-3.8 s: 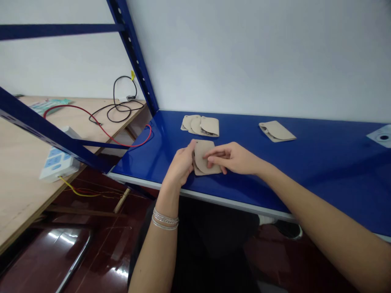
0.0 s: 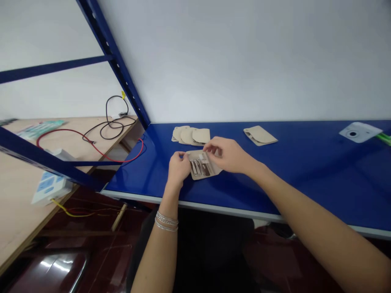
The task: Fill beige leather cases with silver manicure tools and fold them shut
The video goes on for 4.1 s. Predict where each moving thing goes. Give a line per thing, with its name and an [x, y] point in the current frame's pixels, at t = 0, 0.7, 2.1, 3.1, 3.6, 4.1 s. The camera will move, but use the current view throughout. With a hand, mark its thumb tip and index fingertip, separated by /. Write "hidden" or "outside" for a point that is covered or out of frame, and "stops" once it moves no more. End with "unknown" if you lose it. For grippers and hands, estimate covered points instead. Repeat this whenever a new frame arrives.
beige leather case: [204, 164] [209, 163] [218, 177] [213, 170] [218, 172] hidden

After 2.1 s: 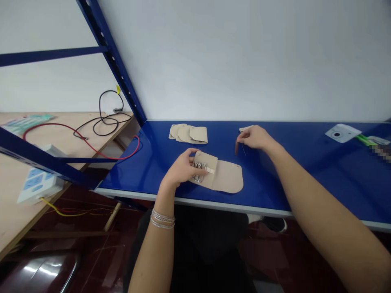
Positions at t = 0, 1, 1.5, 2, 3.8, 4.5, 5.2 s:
beige leather case: [216, 173] [211, 167] [216, 168] hidden [210, 161] [209, 159] [179, 142]
left hand: [210, 173]/[203, 153] [212, 171]/[196, 144] [212, 169]/[198, 147] unknown

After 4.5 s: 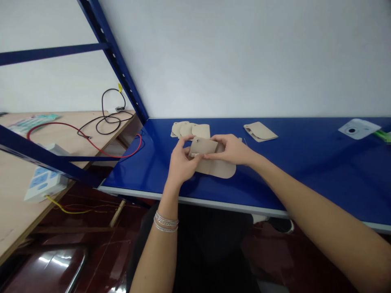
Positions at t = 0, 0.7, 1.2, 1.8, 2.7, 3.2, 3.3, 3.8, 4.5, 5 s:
beige leather case: [212, 158] [180, 140] [197, 144] [196, 153] [205, 170] [205, 171] [205, 171] [203, 172] stops
silver nail clipper: hidden [218, 143] [216, 141] [214, 136] [208, 145] [207, 144] [206, 145] [206, 148] [247, 161] [223, 148]
left hand: [205, 156]/[196, 138] [177, 139]/[167, 137] [185, 136]/[182, 137] [189, 139]/[190, 139] [202, 145]/[201, 150] [202, 147]/[200, 150] [202, 147]/[200, 151] [198, 147]/[198, 151] [196, 152]/[193, 160] [198, 152]/[197, 159]
right hand: [205, 158]/[207, 150] [227, 132]/[229, 130] [220, 144]/[219, 137] [214, 138]/[221, 134] [208, 144]/[209, 145] [207, 145]/[207, 147] [206, 146]/[205, 148] [209, 150]/[204, 148] [251, 159]/[241, 155] [225, 153]/[226, 153]

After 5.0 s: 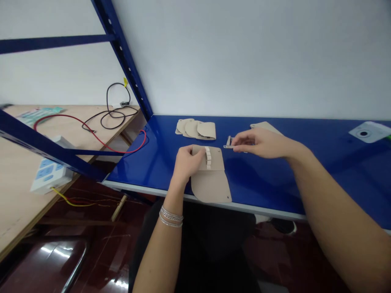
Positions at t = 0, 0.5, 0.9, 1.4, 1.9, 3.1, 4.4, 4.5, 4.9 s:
beige leather case: [210, 173] [214, 173] [213, 172] [210, 172] [208, 173] [214, 173] [217, 170] [217, 170] [216, 166]
silver nail clipper: [230, 146] [217, 150] [214, 148] [210, 147] [206, 149] [207, 149] [205, 149] [205, 148] [201, 147]
slim silver nail clipper: [229, 140] hidden hidden hidden hidden hidden [227, 142] [226, 142] [218, 140]
left hand: [205, 149]/[203, 157] [211, 148]/[211, 152] [208, 147]/[207, 151] [205, 146]/[201, 154] [204, 147]/[204, 150] [212, 147]/[210, 151] [209, 147]/[208, 150] [208, 147]/[208, 150] [211, 150]/[203, 145]
right hand: [233, 151]/[233, 152] [221, 149]/[221, 151] [220, 147]/[219, 150] [216, 147]/[215, 150] [214, 149]/[209, 151] [215, 151]/[214, 151] [234, 141]/[230, 141] [232, 141]/[230, 142] [224, 141]/[223, 140]

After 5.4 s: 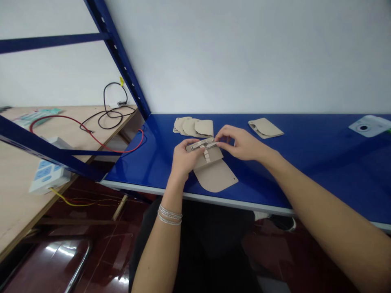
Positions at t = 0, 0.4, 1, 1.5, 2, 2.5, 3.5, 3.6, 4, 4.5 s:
slim silver nail clipper: [211, 145] [211, 145] [209, 146] [208, 147] [207, 147] [206, 148] [206, 145] [206, 147] [201, 146] [199, 151]
left hand: [207, 148]/[201, 142] [206, 145]/[201, 142] [205, 147]/[200, 142] [206, 147]/[200, 142] [205, 148]/[200, 142] [204, 149]/[199, 143] [201, 147]/[200, 141] [202, 148]/[202, 141] [204, 144]/[199, 140] [202, 158]/[198, 142]
right hand: [218, 145]/[216, 144] [217, 143]/[215, 143] [216, 144]/[214, 144] [212, 145]/[211, 148] [213, 143]/[211, 145] [210, 146]/[210, 148] [212, 143]/[212, 144] [210, 145]/[210, 145] [219, 135]/[217, 134] [237, 144]/[230, 140]

